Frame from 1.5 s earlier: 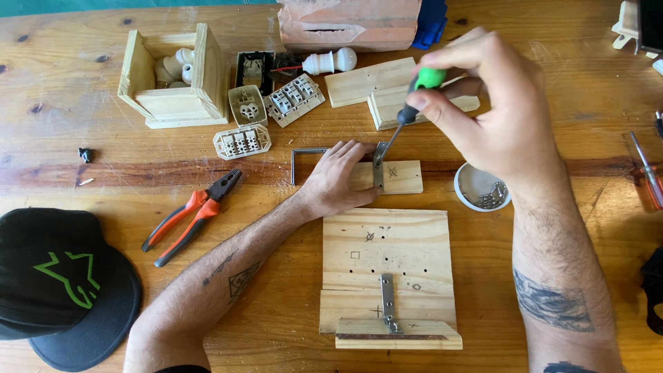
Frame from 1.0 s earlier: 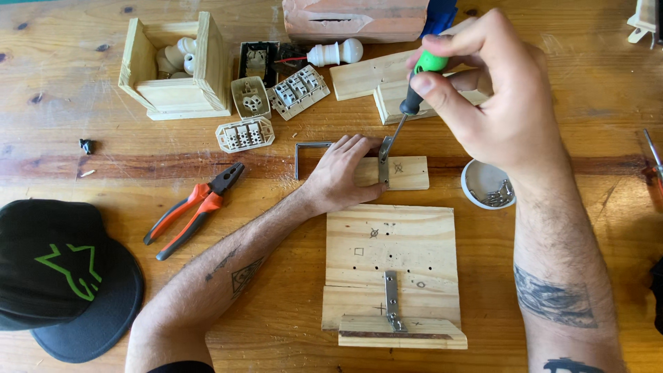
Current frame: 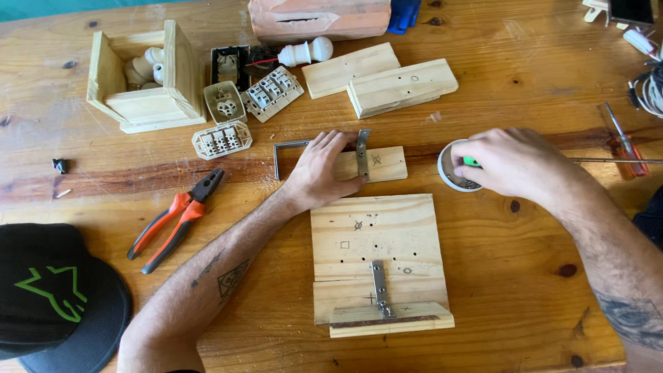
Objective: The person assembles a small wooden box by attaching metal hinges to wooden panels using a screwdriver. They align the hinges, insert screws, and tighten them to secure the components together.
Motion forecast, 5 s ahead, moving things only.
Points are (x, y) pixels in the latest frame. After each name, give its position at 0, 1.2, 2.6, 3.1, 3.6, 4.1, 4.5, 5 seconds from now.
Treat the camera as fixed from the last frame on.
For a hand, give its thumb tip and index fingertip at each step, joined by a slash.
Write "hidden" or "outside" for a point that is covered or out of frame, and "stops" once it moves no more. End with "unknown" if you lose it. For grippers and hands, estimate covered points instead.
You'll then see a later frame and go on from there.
green and black screwdriver: (549, 162) (447, 160) (442, 148) (435, 138) (421, 136) (416, 141) (417, 142) (422, 118)
right hand: (459, 169)/(463, 169) (373, 160)/(369, 159) (370, 156)/(370, 146) (480, 78)/(459, 127) (452, 83)/(442, 130) (446, 98)/(439, 139) (445, 102)/(441, 143) (444, 96)/(426, 102)

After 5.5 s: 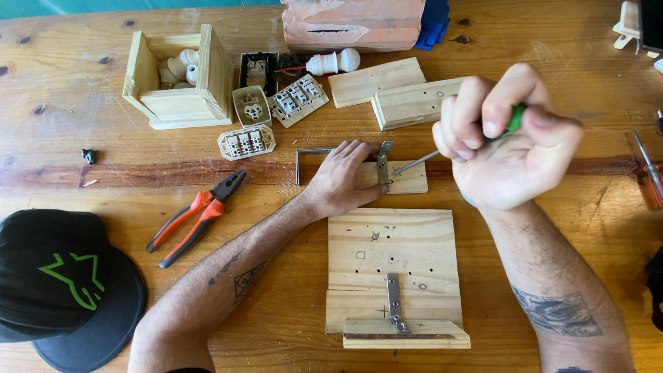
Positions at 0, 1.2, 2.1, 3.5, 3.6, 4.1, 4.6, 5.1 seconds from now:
green and black screwdriver: (471, 140) (465, 142) (407, 143) (404, 154) (404, 152) (403, 147) (411, 143) (417, 134)
right hand: (526, 116)/(494, 125) (507, 95)/(483, 132) (419, 133)/(394, 91) (409, 149)/(414, 127) (420, 142)/(410, 126) (405, 153)/(397, 116) (426, 142)/(418, 113) (433, 130)/(423, 98)

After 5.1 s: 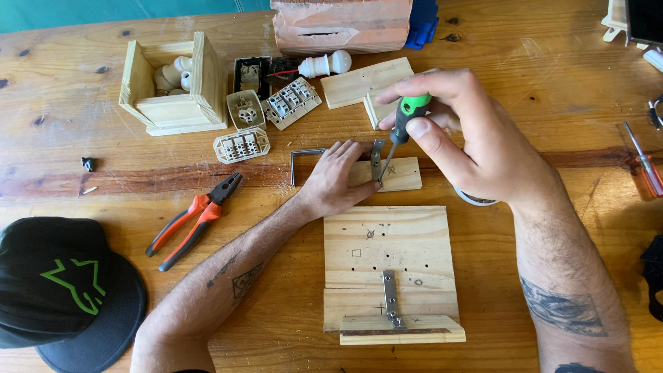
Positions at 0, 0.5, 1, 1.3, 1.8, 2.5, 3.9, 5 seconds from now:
green and black screwdriver: (401, 131) (397, 143) (397, 145) (385, 153) (385, 148) (406, 126) (481, 166) (481, 172)
right hand: (416, 126)/(405, 95) (415, 128)/(403, 111) (399, 132)/(406, 109) (399, 141)/(384, 123) (383, 146)/(386, 125) (435, 101)/(412, 90) (385, 177)/(381, 170) (384, 171)/(387, 172)

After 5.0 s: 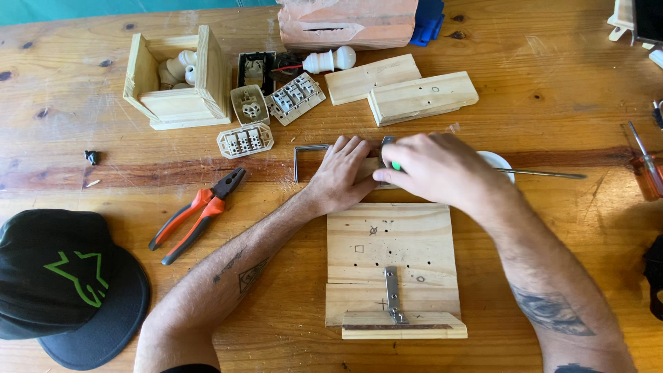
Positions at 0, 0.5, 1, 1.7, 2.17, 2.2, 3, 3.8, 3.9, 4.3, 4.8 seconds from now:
green and black screwdriver: (487, 170) (441, 135) (423, 128) (424, 124) (421, 122) (420, 122) (422, 122) (418, 123) (424, 123) (417, 124) (414, 134)
right hand: (390, 168)/(392, 169) (443, 115)/(446, 97) (411, 111)/(423, 95) (420, 118)/(417, 73) (401, 125)/(420, 69) (398, 127)/(423, 71) (439, 91)/(443, 74) (443, 93)/(447, 89) (433, 95)/(458, 86) (449, 101)/(454, 89) (425, 111)/(433, 93)

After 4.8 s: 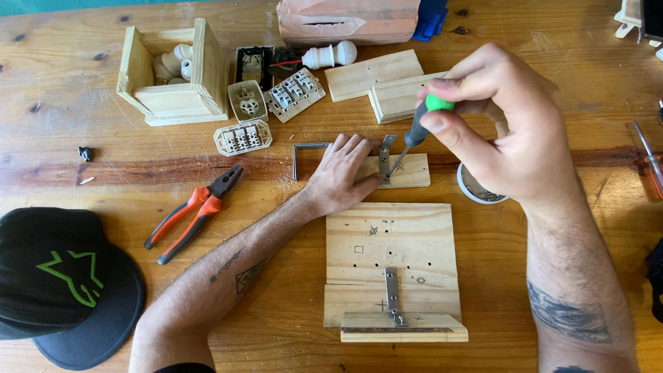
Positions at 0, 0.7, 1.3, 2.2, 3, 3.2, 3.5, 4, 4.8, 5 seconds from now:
green and black screwdriver: (416, 134) (413, 127) (410, 129) (418, 133) (520, 308) (523, 251) (549, 252) (591, 253) (470, 352) (463, 352)
small wooden block with metal bracket: (387, 171) (387, 171) (387, 171) (387, 171) (377, 126) (367, 126) (396, 248) (380, 304) (370, 316) (369, 316)
large wooden panel with attached side piece: (392, 271) (392, 271) (392, 271) (392, 271) (387, 251) (388, 200) (389, 153) (391, 175) stops
small metal screw: (387, 178) (387, 178) (387, 178) (387, 178) (370, 144) (361, 153) (380, 271) (375, 316) (377, 323) (377, 326)
left hand: (379, 179)/(381, 146) (379, 180)/(380, 148) (383, 190)/(380, 145) (386, 192)/(377, 153) (378, 163)/(352, 110) (371, 174)/(335, 106) (375, 280)/(363, 200) (374, 330)/(371, 278) (355, 343)/(371, 279) (357, 342)/(369, 284)
right hand: (428, 110)/(436, 91) (423, 105)/(437, 89) (418, 112)/(408, 77) (426, 124)/(429, 87) (401, 320)/(404, 291) (395, 258)/(396, 229) (406, 216)/(402, 178) (628, 283)/(618, 254) (492, 362)/(444, 332) (483, 364)/(442, 335)

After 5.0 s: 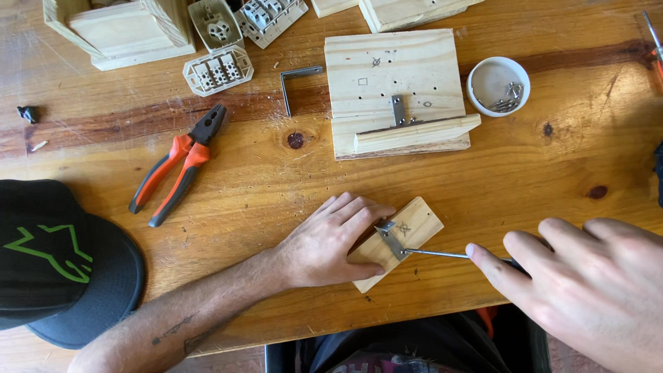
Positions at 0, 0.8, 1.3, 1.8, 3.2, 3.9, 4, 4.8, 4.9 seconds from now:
green and black screwdriver: (497, 260) (492, 268) (474, 261) (471, 271) (466, 269) (489, 273) (492, 277) (470, 270) (473, 271)
left hand: (383, 271)/(390, 211) (386, 270)/(393, 216) (387, 269)/(396, 213) (384, 270)/(394, 215) (382, 271)/(394, 214) (383, 269)/(396, 210) (384, 267)/(397, 211) (361, 296)/(393, 212) (362, 294)/(392, 211)
right hand: (518, 268)/(474, 248) (517, 292)/(464, 257) (500, 287)/(455, 256) (472, 290)/(471, 270) (473, 301)/(459, 255) (510, 317)/(462, 260) (519, 319)/(467, 262) (455, 276)/(526, 279) (456, 277)/(531, 288)

